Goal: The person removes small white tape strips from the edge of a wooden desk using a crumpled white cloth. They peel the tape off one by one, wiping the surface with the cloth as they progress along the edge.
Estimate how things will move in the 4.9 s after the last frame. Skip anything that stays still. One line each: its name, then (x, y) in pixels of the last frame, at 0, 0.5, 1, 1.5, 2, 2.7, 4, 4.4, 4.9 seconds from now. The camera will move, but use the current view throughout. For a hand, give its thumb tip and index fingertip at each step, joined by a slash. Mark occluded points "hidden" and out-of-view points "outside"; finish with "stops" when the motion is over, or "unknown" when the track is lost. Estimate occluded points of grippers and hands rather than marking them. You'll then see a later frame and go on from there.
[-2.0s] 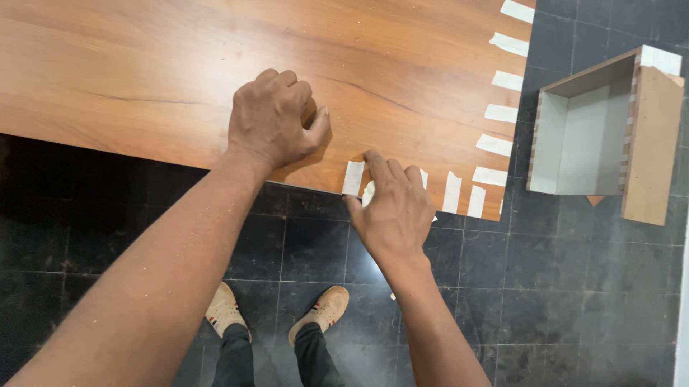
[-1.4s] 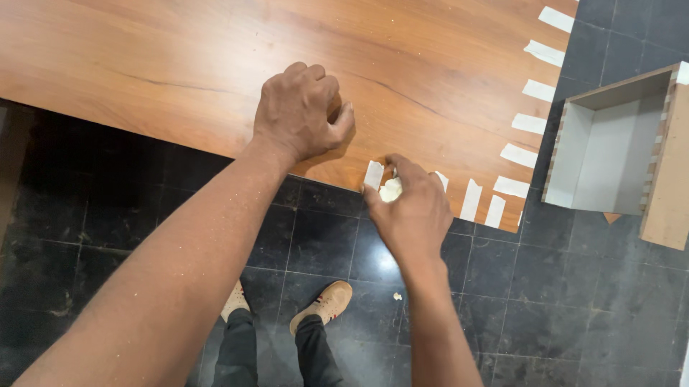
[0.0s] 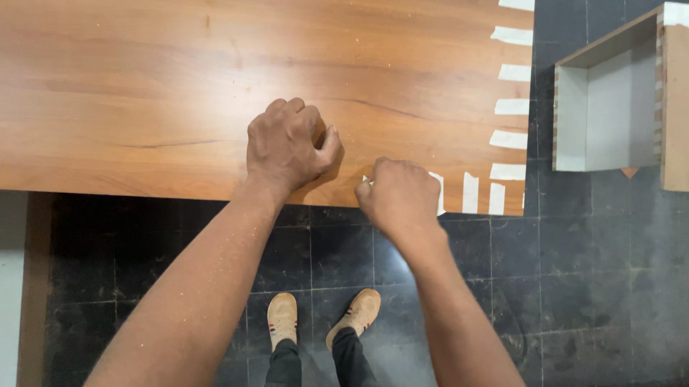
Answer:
crumpled white wad: hidden (365, 263) (357, 255) (329, 239) (359, 345) (392, 252) (391, 231) (401, 261) (428, 246)
white tape strip: (366, 181) (368, 207) (364, 217) (338, 214) hidden hidden hidden hidden hidden
left hand: (329, 130)/(308, 138) (327, 127)/(308, 140) (328, 126)/(309, 139) (329, 128)/(311, 137) (327, 129)/(312, 137) (323, 137)/(286, 130) (372, 196)/(348, 174) (404, 189)/(376, 191) (363, 195)/(366, 178)
right hand: (366, 185)/(382, 183) (386, 213)/(362, 233) (367, 222)/(361, 227) (347, 217)/(360, 202) (384, 321)/(370, 308) (381, 256)/(377, 252) (396, 226)/(383, 221) (388, 262)/(390, 241) (405, 250)/(409, 234)

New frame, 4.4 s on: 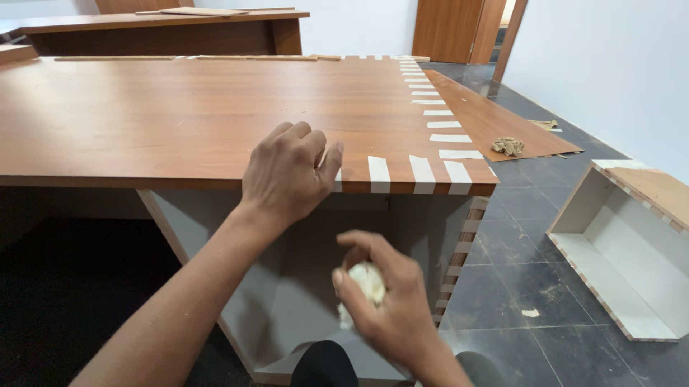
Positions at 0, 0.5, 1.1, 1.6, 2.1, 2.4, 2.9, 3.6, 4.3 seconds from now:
crumpled white wad: (365, 285) (378, 193) (363, 154) (373, 164) (357, 153) (362, 159) (371, 178) (405, 157) (402, 150)
white tape strip: (338, 181) (338, 181) (338, 181) (338, 181) (338, 181) (327, 177) (329, 184) (337, 233) (345, 279)
left hand: (340, 147)/(313, 165) (297, 165)/(304, 160) (299, 167)/(302, 152) (300, 163)/(301, 156) (301, 165)/(302, 157) (302, 167)/(303, 155) (320, 186)/(326, 178) (329, 260)/(321, 244) (362, 267)/(324, 235)
right hand: (342, 279)/(343, 247) (346, 203)/(349, 182) (343, 190)/(333, 163) (346, 160)/(342, 156) (334, 161)/(339, 160) (328, 161)/(334, 155) (332, 181)/(346, 170) (380, 155)/(374, 157) (384, 156)/(380, 154)

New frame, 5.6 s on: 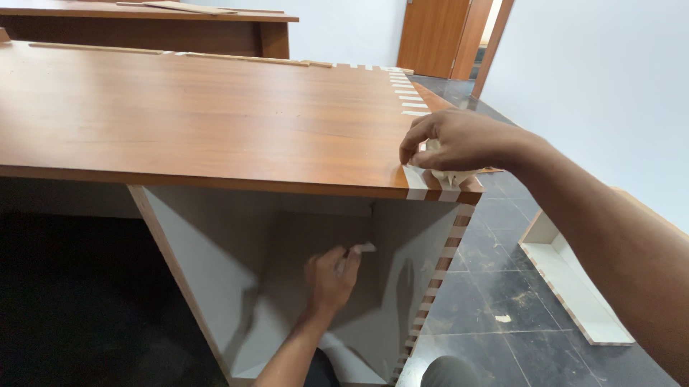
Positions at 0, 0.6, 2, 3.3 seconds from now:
crumpled white wad: (444, 161) (443, 161) (466, 222) (476, 157)
white tape strip: (364, 248) (362, 266) hidden hidden
white tape strip: (416, 183) (416, 183) (417, 208) (433, 245)
left hand: (359, 247)/(354, 258) (380, 259)/(369, 275) (420, 210)/(432, 224) (419, 223)/(420, 261)
right hand: (417, 163)/(408, 163) (417, 168)/(404, 160) (446, 239)/(453, 241) (464, 179)/(451, 165)

